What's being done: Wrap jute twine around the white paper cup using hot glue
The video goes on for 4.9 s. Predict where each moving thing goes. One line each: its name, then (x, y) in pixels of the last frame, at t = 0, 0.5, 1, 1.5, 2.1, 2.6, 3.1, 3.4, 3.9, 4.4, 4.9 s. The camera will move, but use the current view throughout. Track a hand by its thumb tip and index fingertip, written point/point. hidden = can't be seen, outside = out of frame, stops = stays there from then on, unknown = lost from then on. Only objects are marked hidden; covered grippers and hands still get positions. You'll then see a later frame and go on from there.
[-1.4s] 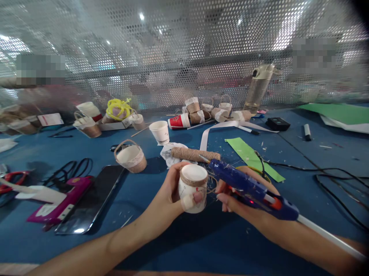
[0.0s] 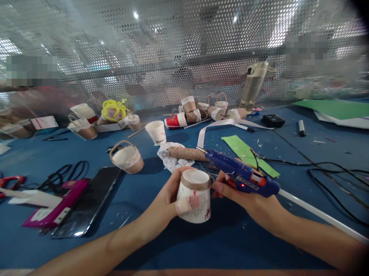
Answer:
white printed paper cup with twine band: (194, 196) (195, 198) (197, 200) (187, 192) (180, 187) (182, 185) (182, 185) (181, 187) (181, 187) (188, 190) (190, 191)
blue hot glue gun: (242, 173) (242, 175) (241, 184) (247, 176) (256, 202) (257, 210) (256, 211) (254, 204) (254, 201) (244, 189) (249, 187)
left hand: (196, 197)/(195, 172) (196, 199)/(197, 176) (206, 210)/(204, 178) (189, 193)/(192, 171) (178, 191)/(184, 165) (181, 191)/(182, 163) (183, 192)/(184, 164) (184, 197)/(184, 161) (182, 195)/(184, 165) (194, 198)/(191, 170) (198, 201)/(191, 171)
right hand: (214, 184)/(223, 185) (213, 184)/(223, 183) (213, 194)/(221, 189) (219, 183)/(224, 180) (231, 201)/(245, 203) (237, 201)/(250, 204) (234, 198)/(251, 203) (236, 202)/(251, 202) (234, 199)/(250, 202) (211, 207)/(220, 189) (218, 190)/(222, 185)

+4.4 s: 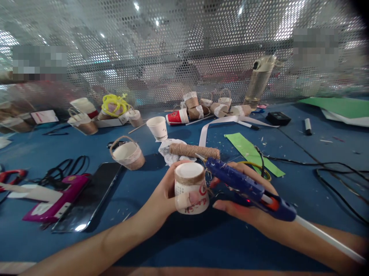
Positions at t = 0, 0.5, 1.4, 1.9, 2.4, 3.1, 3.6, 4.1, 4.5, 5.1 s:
white printed paper cup with twine band: (191, 188) (193, 189) (197, 198) (197, 200) (197, 199) (196, 197) (191, 198) (188, 197) (189, 194) (187, 193)
blue hot glue gun: (250, 189) (255, 187) (246, 177) (246, 178) (243, 174) (236, 170) (238, 175) (249, 172) (304, 195) (280, 190)
jute twine spool: (195, 151) (195, 151) (195, 151) (195, 151) (195, 151) (195, 151) (194, 150) (197, 153) (211, 153) (212, 153)
left hand: (197, 196)/(194, 167) (200, 199)/(194, 168) (201, 209)/(201, 176) (200, 214)/(203, 177) (203, 210)/(203, 176) (208, 210)/(201, 176) (194, 215)/(196, 172) (184, 210)/(197, 172) (185, 202)/(198, 169) (183, 199)/(194, 165)
right hand: (215, 206)/(225, 188) (222, 189)/(226, 184) (218, 188)/(227, 187) (216, 193)/(227, 187) (216, 191)/(233, 185) (214, 189)/(230, 178) (215, 190)/(228, 178) (224, 178)/(231, 175) (239, 198)/(255, 194) unknown

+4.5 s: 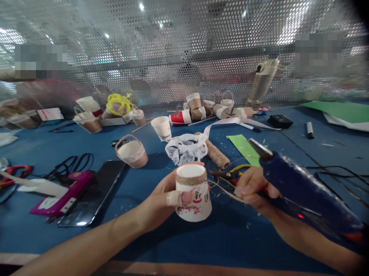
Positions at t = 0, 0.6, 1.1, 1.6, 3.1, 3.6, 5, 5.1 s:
white printed paper cup with twine band: (193, 192) (191, 191) (189, 189) (187, 186) (188, 184) (188, 183) (192, 183) (192, 183)
blue hot glue gun: (306, 195) (282, 190) (267, 187) (268, 203) (267, 209) (265, 203) (257, 182) (259, 180)
left hand: (189, 199)/(201, 168) (187, 196)/(197, 165) (183, 191)/(197, 164) (181, 186)/(193, 163) (190, 191)/(194, 162) (186, 186)/(193, 162) (203, 191)/(191, 163) (203, 191)/(192, 163)

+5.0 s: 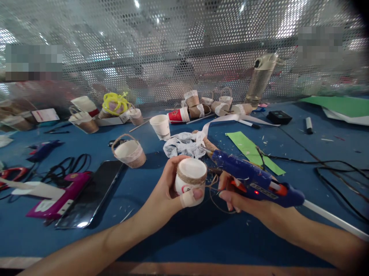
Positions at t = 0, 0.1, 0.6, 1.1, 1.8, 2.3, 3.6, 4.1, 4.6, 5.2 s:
white printed paper cup with twine band: (191, 182) (191, 182) (195, 193) (197, 196) (199, 199) (199, 197) (187, 237) (177, 219) (165, 182) (171, 175)
blue hot glue gun: (257, 179) (258, 177) (254, 174) (253, 174) (251, 175) (250, 174) (242, 158) (234, 162) (238, 161) (251, 169)
yellow-handled pliers: hidden hidden hidden hidden hidden hidden (222, 172) (220, 172) (223, 167) (233, 189)
left hand: (202, 189)/(190, 162) (202, 190)/(190, 162) (197, 197)/(199, 170) (199, 201)/(202, 173) (201, 202)/(206, 176) (199, 197)/(207, 175) outside/(212, 213) outside/(189, 180) (155, 197)/(171, 151) (162, 181)/(175, 149)
right hand: (219, 200)/(224, 188) (220, 197)/(228, 188) (219, 197)/(228, 185) (218, 192)/(228, 184) (217, 198)/(226, 182) (216, 191)/(226, 178) (224, 165)/(226, 161) (226, 168)/(231, 167) (233, 170)/(234, 162) (227, 176)/(238, 174)

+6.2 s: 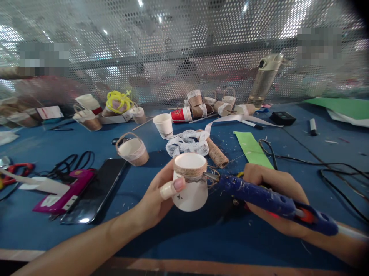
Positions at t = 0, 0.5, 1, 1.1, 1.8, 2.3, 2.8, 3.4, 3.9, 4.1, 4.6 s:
white printed paper cup with twine band: (190, 182) (189, 179) (188, 180) (188, 180) (188, 181) (187, 182) (195, 183) (195, 182) (197, 188) (198, 189) (199, 192)
blue hot glue gun: (272, 202) (268, 209) (268, 213) (268, 213) (265, 203) (267, 204) (257, 190) (255, 186) (253, 173) stops
left hand: (184, 182)/(195, 158) (190, 185)/(191, 158) (195, 188)/(195, 162) (194, 188)/(195, 163) (192, 185)/(197, 164) (188, 186)/(193, 161) (205, 190)/(198, 164) (208, 189)/(197, 164) (205, 194)/(200, 167) (204, 195)/(200, 168) (203, 196)/(201, 170)
right hand: (244, 197)/(259, 202) (242, 194)/(260, 201) (242, 199)/(261, 204) (243, 199)/(262, 205) (245, 197)/(262, 201) (243, 196)/(259, 200) (222, 204)/(228, 186) (225, 189)/(229, 181) (222, 182)/(230, 183) stops

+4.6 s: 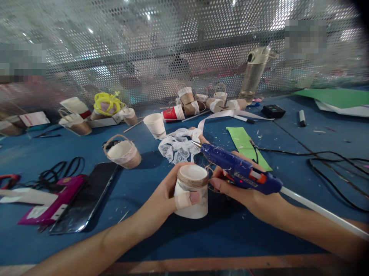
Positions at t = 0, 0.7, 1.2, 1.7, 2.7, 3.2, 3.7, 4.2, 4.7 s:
white printed paper cup with twine band: (191, 191) (191, 195) (191, 197) (195, 194) (190, 180) (187, 180) (182, 175) stops
blue hot glue gun: (241, 169) (238, 171) (237, 168) (237, 166) (242, 171) (259, 193) (258, 202) (256, 199) (258, 210)
left hand: (195, 195)/(193, 169) (195, 196)/(200, 173) (192, 197)/(202, 175) (200, 207)/(199, 171) (190, 174)/(198, 164) (186, 179)/(192, 159) (185, 183)/(178, 153) (187, 182)/(177, 153) (189, 187)/(181, 154)
right hand: (213, 181)/(222, 179) (211, 185)/(221, 176) (210, 185)/(221, 175) (213, 178)/(223, 173) (214, 184)/(217, 171) (227, 193)/(235, 192) (235, 191)/(247, 196) (237, 187)/(250, 194) (235, 196)/(252, 199)

